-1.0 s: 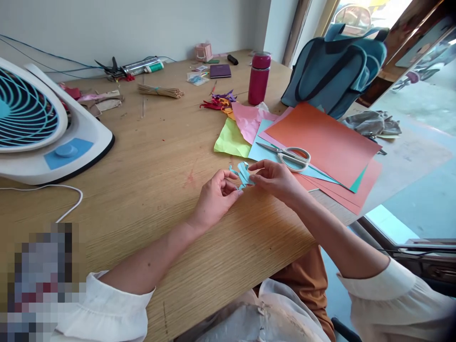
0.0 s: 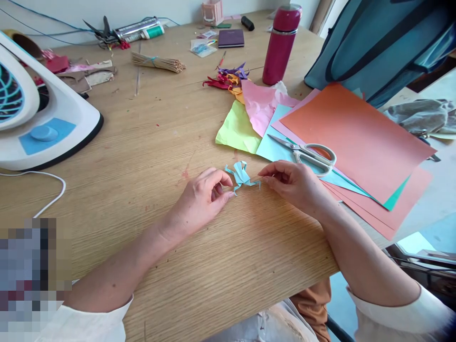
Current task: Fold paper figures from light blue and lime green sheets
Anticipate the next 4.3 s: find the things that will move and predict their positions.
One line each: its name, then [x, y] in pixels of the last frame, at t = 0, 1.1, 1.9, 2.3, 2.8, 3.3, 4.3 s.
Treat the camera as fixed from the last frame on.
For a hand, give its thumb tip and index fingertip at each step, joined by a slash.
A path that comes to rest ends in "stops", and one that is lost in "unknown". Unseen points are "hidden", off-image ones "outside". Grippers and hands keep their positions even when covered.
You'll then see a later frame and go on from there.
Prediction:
light blue origami frog: [242, 175] [243, 176] [242, 182] [244, 179] [244, 184] stops
left hand: [231, 194]/[231, 190] [230, 192]/[233, 196] [231, 190]/[240, 186] [232, 189]/[238, 189] [233, 199]/[239, 202] [232, 204]/[239, 206] [217, 215]/[239, 205]
right hand: [263, 179]/[260, 179] [263, 185]/[260, 187] [263, 189]/[257, 189] [263, 187]/[259, 187] [267, 189]/[260, 194] [275, 205]/[257, 201] [276, 211]/[259, 198]

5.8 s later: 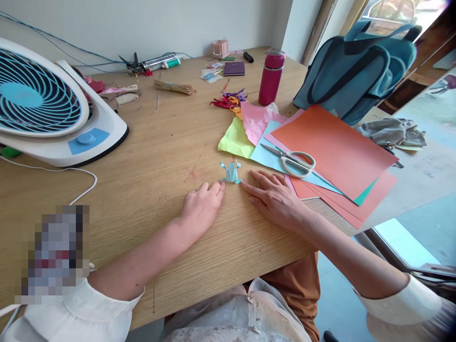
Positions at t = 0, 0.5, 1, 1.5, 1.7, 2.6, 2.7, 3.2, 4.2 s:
light blue origami frog: [232, 173] [229, 174] [232, 182] [223, 170] [221, 166] [219, 165] [218, 165] [219, 164] [191, 133]
left hand: [210, 197]/[223, 186] [205, 194]/[219, 184] [212, 190]/[213, 183] [221, 169]/[218, 172] [214, 164]/[206, 154] [215, 180]/[212, 178] [216, 182]/[212, 177] [202, 172]/[210, 168] [189, 127]/[201, 126]
right hand: [252, 196]/[241, 184] [239, 185]/[231, 176] [244, 182]/[234, 172] [243, 174]/[238, 169] [245, 172]/[240, 167] [246, 173]/[240, 173] stops

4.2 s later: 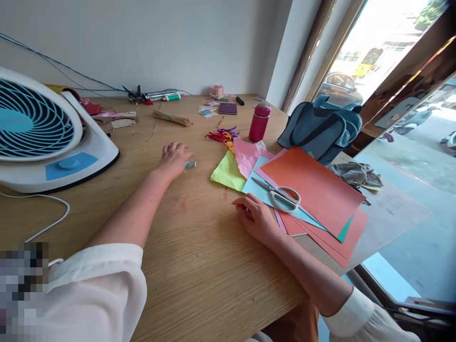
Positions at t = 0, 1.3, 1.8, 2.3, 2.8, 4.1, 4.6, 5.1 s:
lime green paper sheet: [228, 172] [228, 172] [228, 172] [228, 172] [228, 172] [231, 174] [193, 105] [221, 138]
light blue paper sheet: [257, 183] [244, 170] [241, 175] [249, 174] [271, 189] [263, 196] stops
white-handled scissors: [279, 195] [291, 189] [300, 191] stops
orange paper sheet: [311, 188] [289, 174] [290, 176] [304, 168] hidden [291, 178] [295, 185] [295, 185]
smooth pink paper sheet: [262, 173] [253, 163] [254, 168] [265, 150] [275, 140] [258, 173] stops
dark green paper sheet: [344, 232] [275, 208] [265, 196] [290, 173] [302, 171] [269, 195] [273, 199] [273, 199]
left hand: [187, 159]/[198, 158] [224, 145]/[221, 146] [237, 180]/[238, 178] [236, 178]/[239, 173] [252, 192]/[255, 181] [227, 154]/[224, 155] [166, 99]/[178, 101] [206, 127]/[210, 129]
right hand: [241, 208]/[233, 208] [293, 194]/[293, 188] [281, 210]/[282, 199] [315, 192]/[309, 193] [327, 183]/[320, 184] [289, 210]/[288, 202] [167, 286]/[155, 265] outside

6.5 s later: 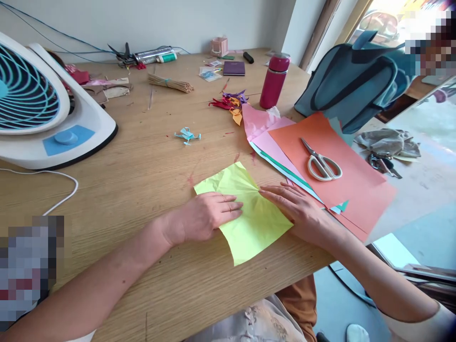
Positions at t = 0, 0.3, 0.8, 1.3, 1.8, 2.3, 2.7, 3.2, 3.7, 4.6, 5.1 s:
lime green paper sheet: [242, 211] [235, 208] [236, 201] [240, 208] [240, 207] [240, 206] [240, 207] [238, 212] [204, 228] [206, 217] [206, 220]
left hand: [221, 218]/[246, 216] [229, 230]/[247, 223] [247, 219]/[244, 228] [240, 200]/[227, 208] [234, 201]/[229, 205] [233, 198]/[230, 202] [232, 198]/[230, 199] [251, 205]/[259, 197] [236, 197]/[232, 192] [233, 184]/[218, 193] [231, 187]/[220, 196]
right hand: [282, 211]/[258, 196] [282, 232]/[266, 218] [281, 222]/[271, 222] [281, 213]/[282, 218] [278, 211]/[284, 216] [283, 216]/[279, 212] [280, 221]/[275, 212] [279, 214]/[280, 218] [251, 179]/[251, 181] [247, 172]/[246, 186] [247, 174]/[250, 185]

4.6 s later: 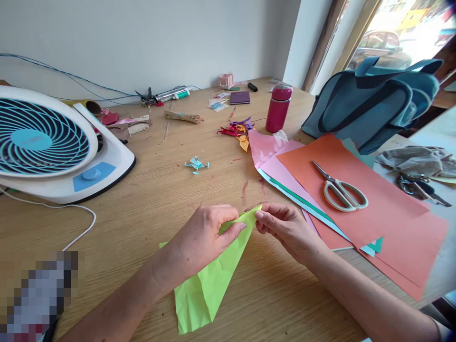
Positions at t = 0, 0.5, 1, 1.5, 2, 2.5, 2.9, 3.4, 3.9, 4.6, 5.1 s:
lime green paper sheet: [212, 268] [212, 272] [210, 269] [208, 272] [205, 272] [204, 265] [214, 260] [207, 257] [221, 262] stops
left hand: [242, 223]/[225, 235] [240, 226]/[228, 238] [244, 222]/[231, 237] [244, 223]/[237, 238] [241, 222]/[236, 233] [236, 216]/[237, 224] [235, 220]/[233, 224] [235, 223]/[235, 230] [233, 257]/[243, 237] [230, 264]/[243, 238] [231, 265]/[244, 236]
right hand: [256, 212]/[256, 226] [256, 214]/[260, 223] [258, 216]/[255, 213] [258, 216]/[259, 217] [257, 213]/[264, 219] [261, 204]/[268, 218] [255, 220]/[249, 206] [259, 228]/[250, 237] [259, 263]/[244, 258] [267, 314]/[250, 299] [268, 305]/[255, 286]

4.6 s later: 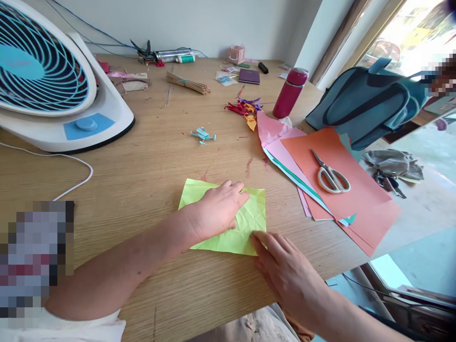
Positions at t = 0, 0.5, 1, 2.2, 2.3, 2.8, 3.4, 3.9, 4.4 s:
left hand: [232, 223]/[245, 203] [233, 224]/[246, 203] [229, 218]/[245, 204] [228, 244]/[238, 211] [227, 243]/[233, 216] [223, 246]/[232, 218] [218, 242]/[230, 219] [201, 227]/[215, 221] [233, 246]/[237, 216]
right hand: [261, 259]/[248, 250] [263, 253]/[253, 240] [243, 236]/[237, 234] [259, 202]/[258, 210] [249, 207]/[238, 211] [252, 208]/[242, 203] [236, 225]/[225, 204] [250, 223]/[249, 199] [256, 230]/[249, 231]

